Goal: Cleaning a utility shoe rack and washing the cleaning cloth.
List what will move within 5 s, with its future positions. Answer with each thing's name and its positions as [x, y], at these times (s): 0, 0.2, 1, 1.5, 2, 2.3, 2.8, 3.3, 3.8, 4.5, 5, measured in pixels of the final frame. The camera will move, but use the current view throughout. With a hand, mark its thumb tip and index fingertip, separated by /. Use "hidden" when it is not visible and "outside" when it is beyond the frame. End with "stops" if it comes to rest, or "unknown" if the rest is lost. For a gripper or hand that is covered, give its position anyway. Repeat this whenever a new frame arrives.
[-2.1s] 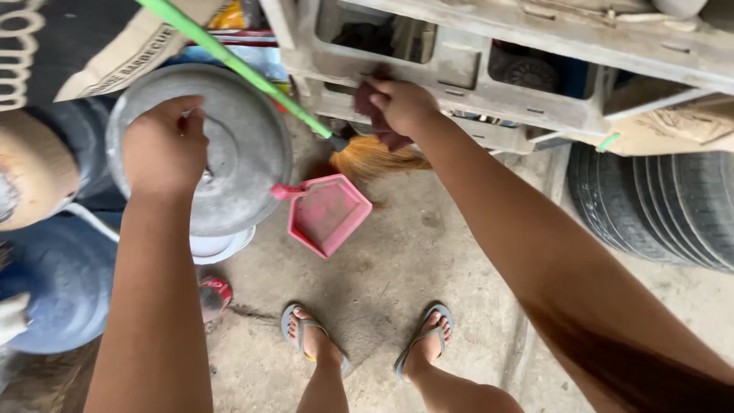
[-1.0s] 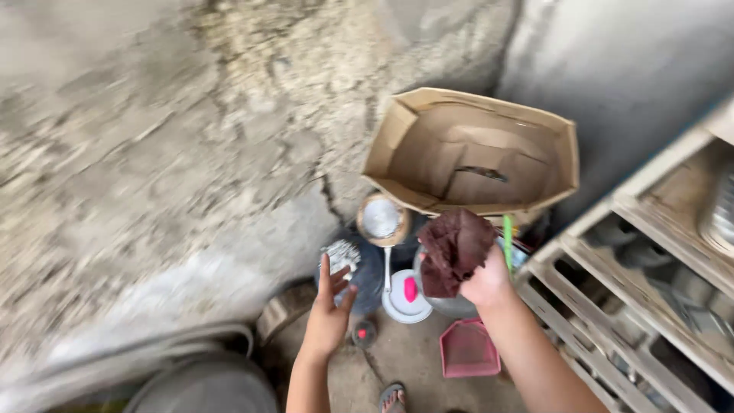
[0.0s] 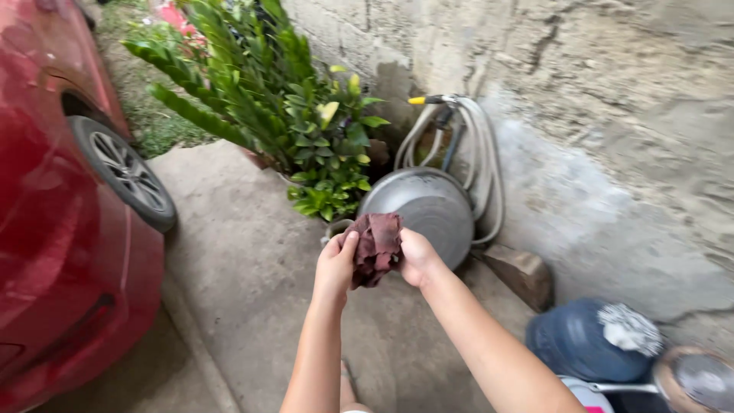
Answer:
maroon cleaning cloth: [375, 247] [362, 219] [382, 135] [387, 124] [401, 106] [402, 84] [399, 75] [409, 75] [405, 69] [403, 81] [405, 72]
metal faucet handle: [451, 101] [451, 101] [451, 101] [453, 99] [444, 60] [441, 32] stops
left hand: [355, 233]/[361, 232] [348, 222]/[350, 214] [372, 134]/[372, 131] [382, 117]/[383, 117] [398, 100]/[399, 99] [397, 82]/[402, 80] [399, 67]/[402, 60] [403, 72]/[402, 66] [403, 66]/[406, 59] [401, 82]/[408, 70] [400, 75]/[409, 59]
right hand: [389, 223]/[373, 225] [386, 191]/[365, 195] [394, 123]/[397, 117] [444, 114]/[453, 116] [445, 91]/[449, 81] [397, 90]/[398, 90] [404, 78]/[406, 79] [411, 79]/[416, 79] [399, 71]/[409, 66] [417, 80]/[411, 76] [418, 71]/[407, 71]

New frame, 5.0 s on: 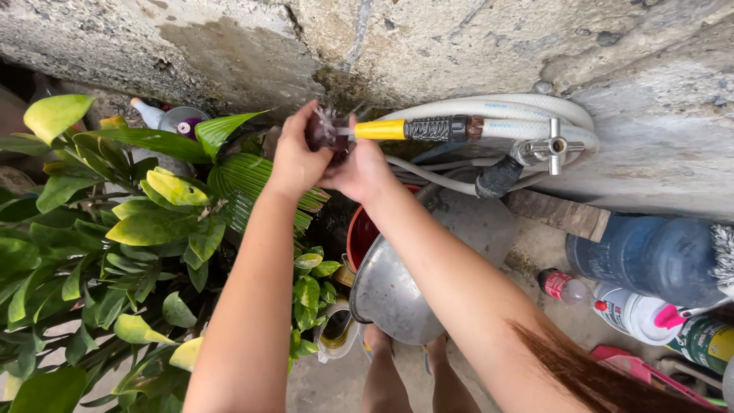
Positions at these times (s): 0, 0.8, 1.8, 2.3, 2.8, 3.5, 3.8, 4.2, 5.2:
maroon cleaning cloth: [327, 134] [327, 107] [325, 107] [347, 101] [309, 109] [325, 195] [335, 210] [378, 270] outside
metal faucet handle: [556, 146] [556, 146] [556, 146] [556, 146] [556, 146] [556, 146] [535, 186] [484, 205] outside
left hand: [324, 149]/[313, 103] [332, 112]/[318, 68] [298, 79]/[299, 88] [358, 103]/[344, 101] [317, 91]/[311, 98] [307, 163]/[315, 173] [325, 207]/[315, 201] [355, 274]/[359, 257] outside
right hand: [352, 117]/[325, 127] [341, 106]/[337, 93] [321, 81]/[332, 92] [359, 86]/[345, 92] [330, 109]/[323, 113] [333, 184]/[339, 164] [450, 182]/[434, 165] [449, 208]/[456, 199] outside

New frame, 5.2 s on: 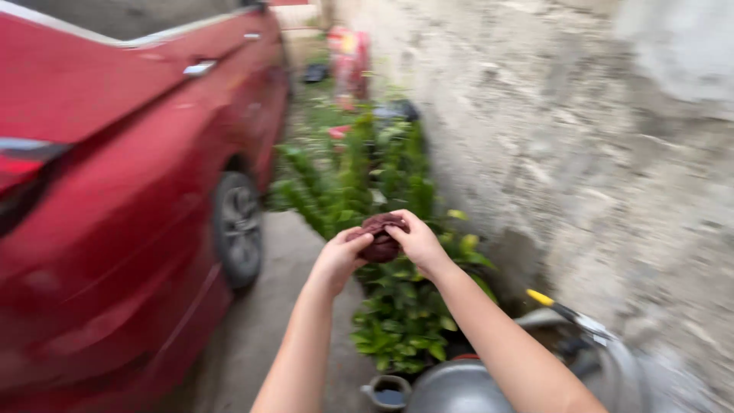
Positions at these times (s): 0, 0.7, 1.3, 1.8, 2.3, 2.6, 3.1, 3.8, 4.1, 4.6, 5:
maroon cleaning cloth: [382, 236] outside outside hidden hidden hidden hidden hidden hidden hidden hidden
left hand: [367, 235]/[368, 229] outside outside unknown
right hand: [387, 226]/[384, 219] outside outside unknown

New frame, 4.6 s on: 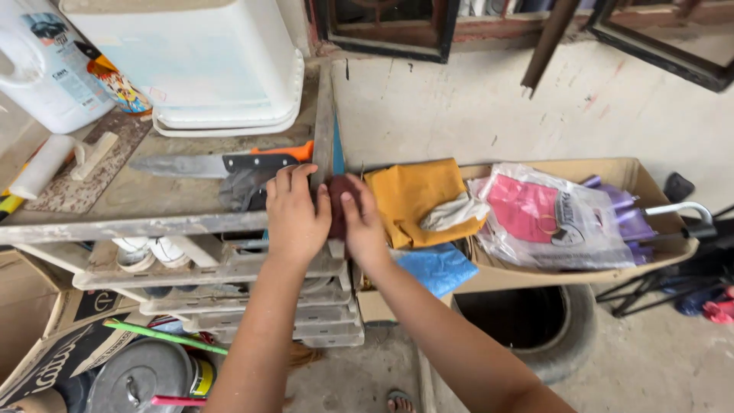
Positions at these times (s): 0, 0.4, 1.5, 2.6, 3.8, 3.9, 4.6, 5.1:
maroon cleaning cloth: [339, 204] [339, 132] [324, 128] [299, 137] [229, 176] [227, 175] [136, 168] [273, 138]
bunch of knife, orange-handled tool and gray rag: [255, 170] [255, 170] [255, 170] [267, 192] outside outside outside outside
left hand: [322, 191]/[312, 169] [321, 173]/[308, 151] [322, 173]/[318, 163] [271, 203]/[285, 168] outside outside outside/[18, 215] outside
right hand: [347, 194]/[349, 179] [341, 110]/[343, 103] [318, 130]/[324, 118] [283, 122]/[288, 109] [220, 155]/[223, 133] [217, 155]/[220, 134] [129, 159]/[123, 135] [268, 121]/[269, 82]

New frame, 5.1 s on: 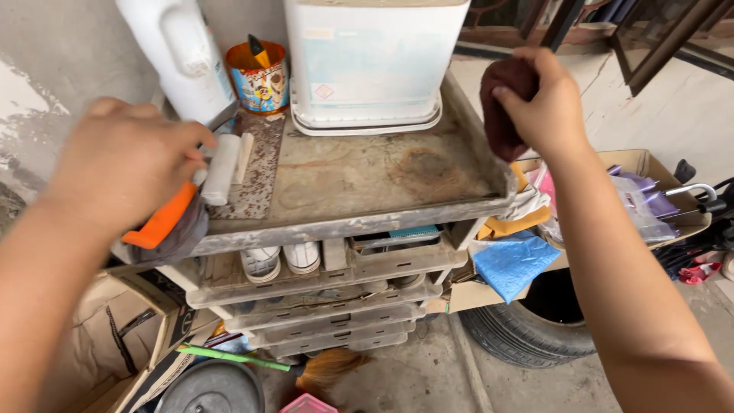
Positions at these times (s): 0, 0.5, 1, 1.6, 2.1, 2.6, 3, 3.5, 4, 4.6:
maroon cleaning cloth: [505, 106] [334, 216] outside [197, 387] outside outside outside outside outside outside
green-handled soft broom: [270, 364] [270, 364] [270, 364] [273, 369] [276, 372] outside outside hidden outside hidden
left hand: [192, 164]/[199, 148] [304, 265]/[271, 211] outside [201, 387]/[183, 385] outside/[195, 408] outside/[304, 411] outside outside outside outside
right hand: [500, 90]/[522, 52] [322, 209]/[327, 171] [240, 374]/[242, 377] [225, 316]/[237, 307] [263, 345]/[274, 343] outside outside unknown

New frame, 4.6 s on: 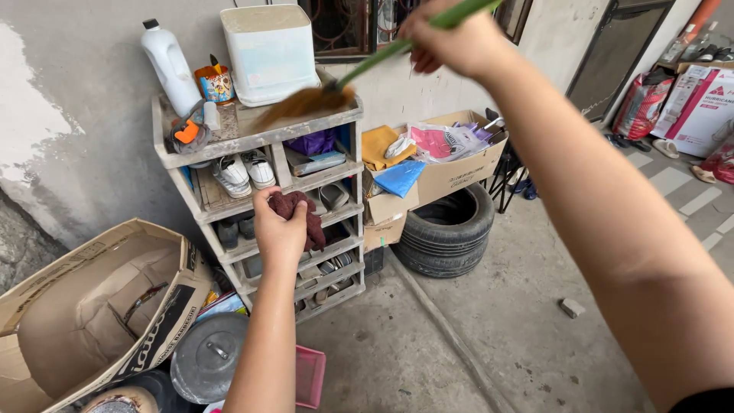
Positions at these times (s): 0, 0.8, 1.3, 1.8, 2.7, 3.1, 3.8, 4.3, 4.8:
maroon cleaning cloth: [298, 216] [308, 216] [312, 226] [318, 225] [333, 254] [316, 239] [319, 295] [346, 305] [350, 317]
green-handled soft broom: [365, 65] [341, 14] [382, 17] [344, 5] [364, 147] [347, 159] [371, 207] [417, 174] [397, 235]
left hand: [302, 202]/[277, 191] [309, 201]/[283, 192] [315, 212]/[287, 204] [319, 213]/[292, 210] [328, 233]/[313, 229] [310, 222]/[294, 216] [314, 282]/[295, 275] [344, 299]/[323, 297] [338, 318]/[318, 318]
right hand: [413, 22]/[408, 36] outside/[421, 18] outside/[432, 14] outside/[445, 5] [394, 190]/[381, 182] [387, 219]/[380, 222] [438, 230]/[431, 225] [477, 196]/[467, 191] [446, 240]/[443, 237]

